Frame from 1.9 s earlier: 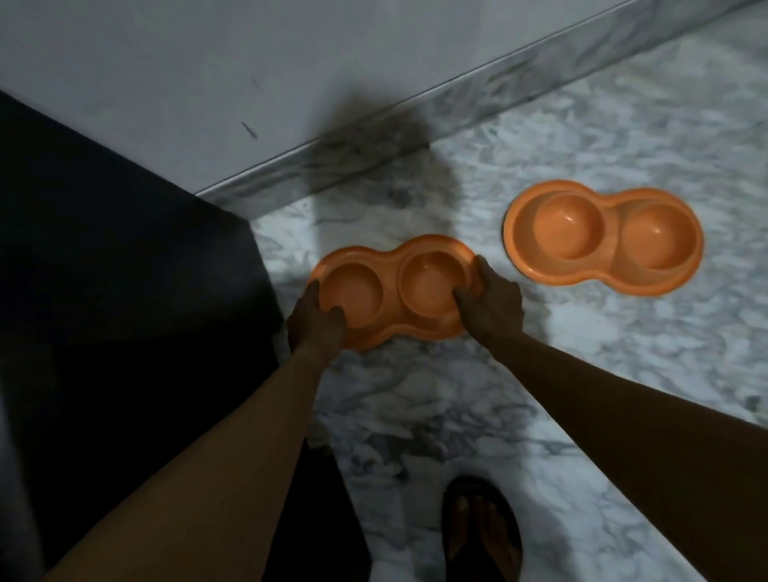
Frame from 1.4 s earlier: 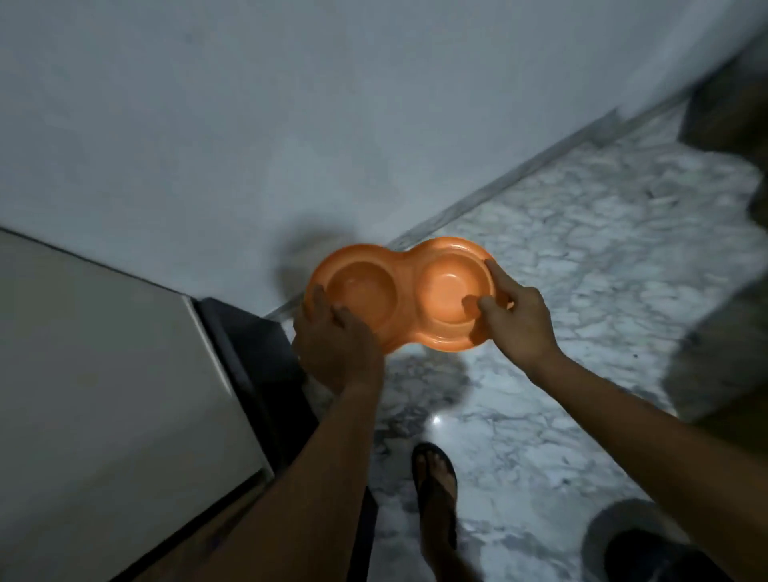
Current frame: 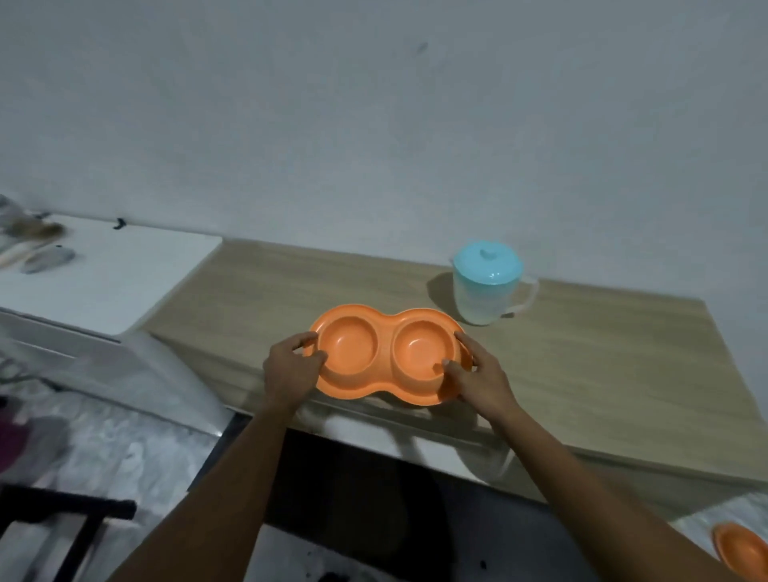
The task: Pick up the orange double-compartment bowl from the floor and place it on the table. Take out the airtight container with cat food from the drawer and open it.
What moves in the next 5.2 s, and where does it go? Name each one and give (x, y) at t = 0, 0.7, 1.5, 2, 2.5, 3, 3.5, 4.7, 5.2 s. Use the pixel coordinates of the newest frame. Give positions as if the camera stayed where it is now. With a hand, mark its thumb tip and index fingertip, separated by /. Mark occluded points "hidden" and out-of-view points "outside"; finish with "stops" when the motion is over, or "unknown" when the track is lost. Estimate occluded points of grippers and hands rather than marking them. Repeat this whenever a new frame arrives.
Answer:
orange double-compartment pet bowl: (386, 353) (381, 327) stops
clear plastic cat food container: hidden hidden hidden hidden (344, 399) (307, 430) (293, 363) (325, 270) (323, 271)
clear container lid with blue seal: hidden hidden hidden hidden (347, 394) (313, 425) (300, 353) (330, 264) (328, 265)
left hand: (327, 355)/(320, 335) (333, 310)/(329, 303) (304, 390)/(303, 378) (319, 414)/(311, 393) (336, 406)/(327, 404) (287, 419)/(277, 422) (276, 346)/(276, 353) (314, 246)/(313, 237) (330, 253)/(328, 261)
right hand: (443, 358)/(458, 327) (424, 327)/(441, 325) (360, 408)/(353, 410) (354, 424)/(362, 419) (369, 400)/(380, 397) (327, 451)/(325, 444) (322, 353)/(329, 367) (336, 260)/(361, 270) (323, 270)/(333, 281)

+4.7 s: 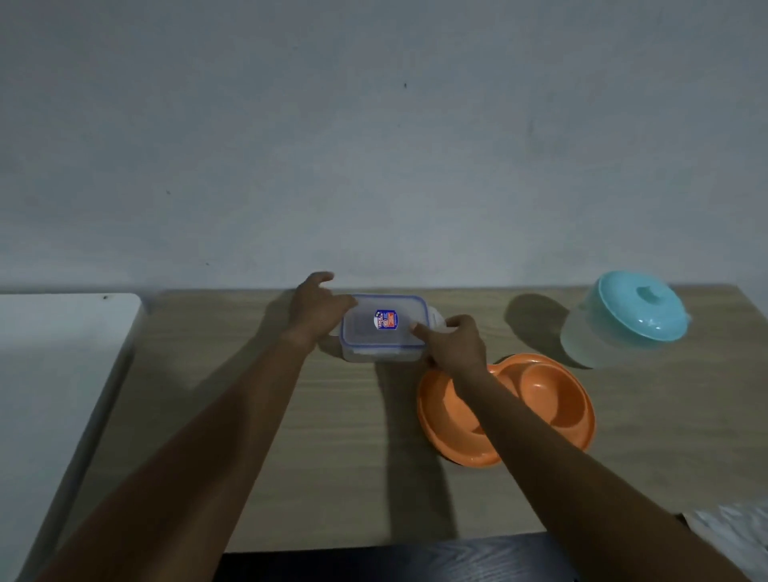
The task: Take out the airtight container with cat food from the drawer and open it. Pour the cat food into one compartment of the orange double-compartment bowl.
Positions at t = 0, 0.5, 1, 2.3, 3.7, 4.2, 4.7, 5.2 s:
clear plastic cat food container: (385, 335) (380, 335) (382, 330) (406, 315) (560, 372) (558, 371) (558, 370) (554, 365)
clear container lid with blue seal: (385, 320) (381, 323) (382, 312) (347, 426) stops
left hand: (355, 298)/(337, 279) (381, 304)/(375, 315) (382, 284)/(365, 288) (418, 420)/(402, 425) (454, 402)/(439, 414) (449, 399)/(441, 405) (450, 399)/(445, 415) (449, 398)/(443, 406)
right hand: (410, 321)/(442, 326) (388, 338)/(406, 351) (389, 337)/(407, 348) (443, 326)/(437, 298) (582, 383)/(592, 326) (581, 377)/(592, 322) (577, 376)/(589, 318) (574, 372)/(586, 314)

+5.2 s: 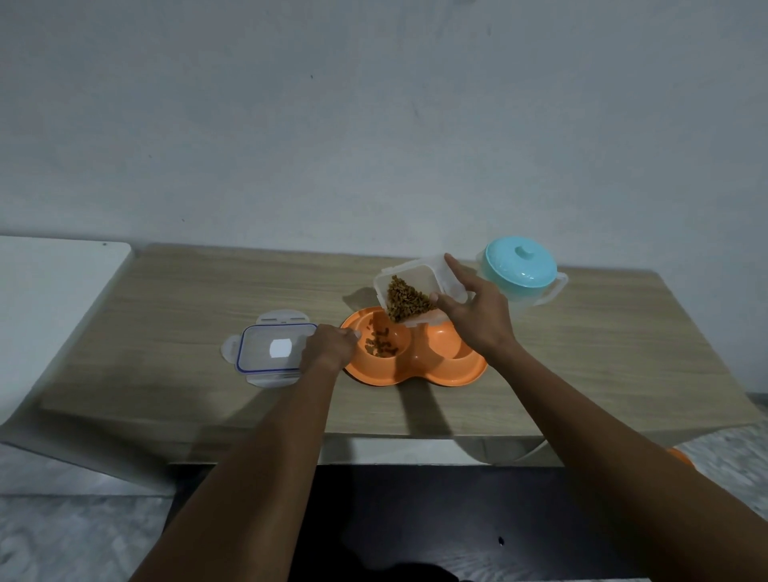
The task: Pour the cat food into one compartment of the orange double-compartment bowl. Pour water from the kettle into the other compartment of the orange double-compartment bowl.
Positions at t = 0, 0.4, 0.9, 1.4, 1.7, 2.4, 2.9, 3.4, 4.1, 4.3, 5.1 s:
clear plastic cat food container: (420, 290) (422, 290) (423, 296) (423, 287) (402, 272) (384, 275) stops
translucent pitcher with turquoise lid: (517, 272) (517, 272) (517, 272) (517, 272) (517, 272) (517, 272) (517, 272) (514, 278) (561, 305) (568, 321) (562, 329)
left hand: (357, 328)/(356, 338) (357, 329)/(356, 339) (358, 329)/(357, 340) (358, 329)/(358, 343) (359, 329)/(358, 341) (356, 333)/(348, 339) (444, 360)/(395, 306) (444, 364)/(407, 308) (446, 364)/(407, 308) (444, 365)/(406, 308) (439, 365)/(403, 309)
right hand: (431, 294)/(448, 253) (432, 295)/(448, 256) (435, 298)/(451, 260) (444, 281)/(464, 265) (428, 264)/(438, 257) (424, 279)/(439, 258) (547, 256)/(553, 257) (538, 257)/(532, 281) (588, 274)/(593, 309) (587, 291)/(613, 323) (569, 298)/(615, 323)

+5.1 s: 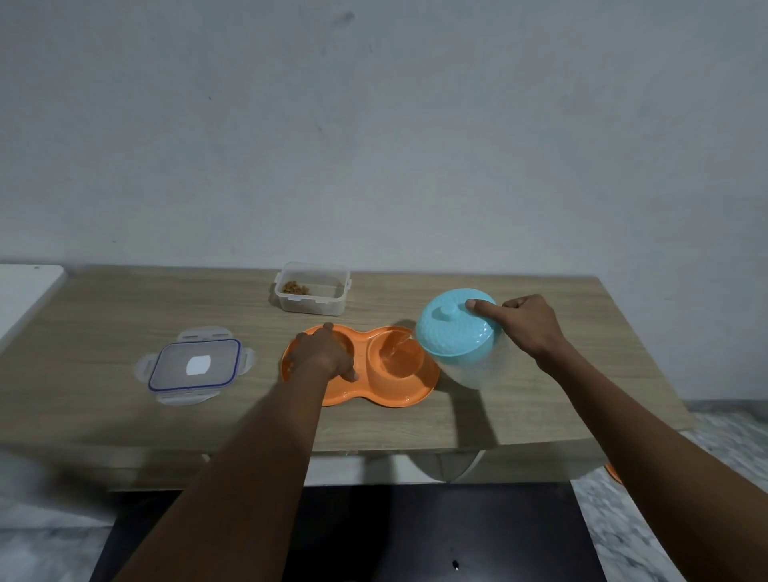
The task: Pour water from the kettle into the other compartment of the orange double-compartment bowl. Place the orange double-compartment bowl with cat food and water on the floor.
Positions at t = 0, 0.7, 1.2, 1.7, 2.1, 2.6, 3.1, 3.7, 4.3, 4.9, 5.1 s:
translucent pitcher with turquoise lid: (462, 336) (464, 331) (464, 327) (465, 327) (468, 326) (471, 329) (472, 328) (465, 324) (422, 276) stops
left hand: (355, 378)/(325, 322) (355, 378)/(325, 323) (354, 378)/(324, 322) (355, 379)/(324, 323) (355, 379)/(325, 323) (355, 379)/(324, 322) (355, 379)/(324, 322) (357, 379)/(326, 321) (359, 380)/(324, 322) (309, 358)/(308, 357) (305, 356)/(303, 347)
right hand: (468, 304)/(511, 327) (473, 298)/(513, 323) (473, 294)/(502, 321) (473, 293)/(502, 319) (476, 292)/(501, 322) (480, 296)/(506, 325) (478, 295)/(508, 322) (479, 294)/(505, 322) (438, 252)/(448, 276) (423, 363)/(433, 371) (420, 360)/(426, 374)

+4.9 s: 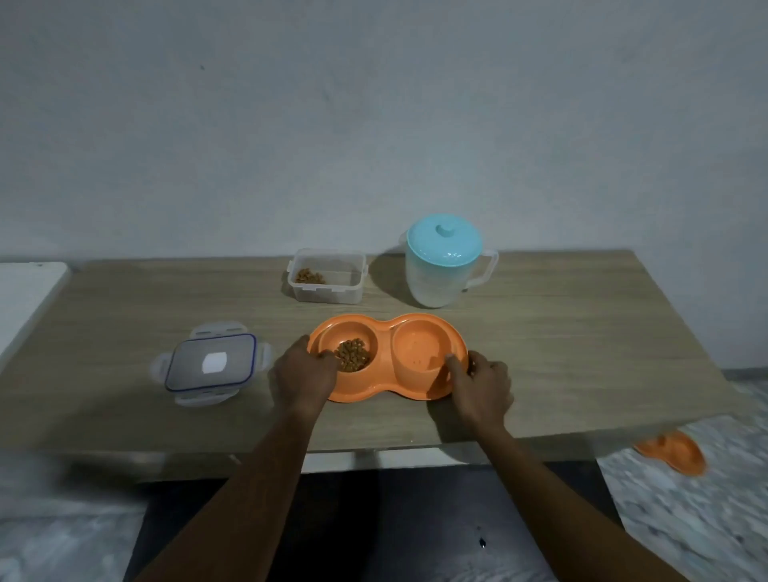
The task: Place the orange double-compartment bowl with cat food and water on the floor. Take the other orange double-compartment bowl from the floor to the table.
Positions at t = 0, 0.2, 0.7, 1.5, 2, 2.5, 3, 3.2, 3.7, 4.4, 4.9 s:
orange double-compartment pet bowl: (386, 356) (389, 357) (592, 369) outside (668, 399) (590, 426) (601, 428) stops
orange double-compartment pet bowl: (670, 450) (670, 450) (670, 450) (670, 450) (670, 450) (670, 450) (670, 450) (653, 448) (668, 435) outside outside
left hand: (330, 353)/(329, 351) (326, 352)/(322, 341) (534, 364)/(512, 341) outside (636, 402)/(626, 397) (564, 432)/(557, 422) (628, 423)/(618, 414) (646, 429)/(630, 424) (660, 424)/(653, 421) outside outside
right hand: (451, 353)/(460, 360) (448, 351)/(453, 364) (680, 370)/(674, 360) outside (694, 406)/(697, 401) (608, 429)/(610, 427) (658, 429)/(661, 428) (690, 449)/(705, 453) (717, 446)/(718, 448) outside outside

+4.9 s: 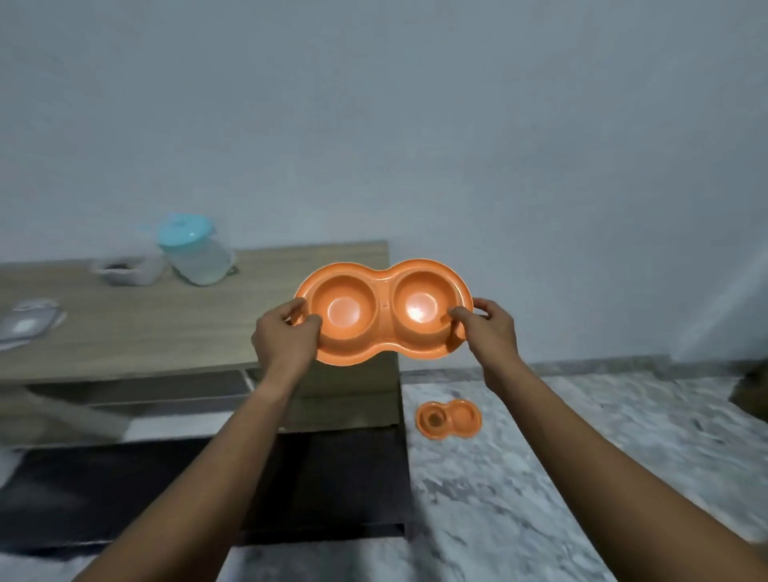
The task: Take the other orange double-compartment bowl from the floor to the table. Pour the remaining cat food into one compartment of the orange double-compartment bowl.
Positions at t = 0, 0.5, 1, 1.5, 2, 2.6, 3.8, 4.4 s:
orange double-compartment pet bowl: (384, 311) (129, 339) (107, 332) (123, 323) stops
clear plastic cat food container: (128, 269) (128, 269) (128, 269) (128, 269) (130, 266) (103, 269) (76, 273) (75, 274)
left hand: (316, 316)/(304, 298) (32, 356)/(27, 339) (30, 339)/(31, 330) (59, 322)/(62, 321) (62, 321)/(68, 317) (54, 315)/(63, 313) (58, 315)/(69, 320) (62, 317)/(72, 321)
right hand: (452, 306)/(466, 297) (189, 331)/(216, 320) (151, 317)/(178, 313) (145, 303)/(171, 295) (136, 257)/(153, 270) (107, 268)/(120, 248) (74, 274)/(87, 241) (72, 277)/(85, 244)

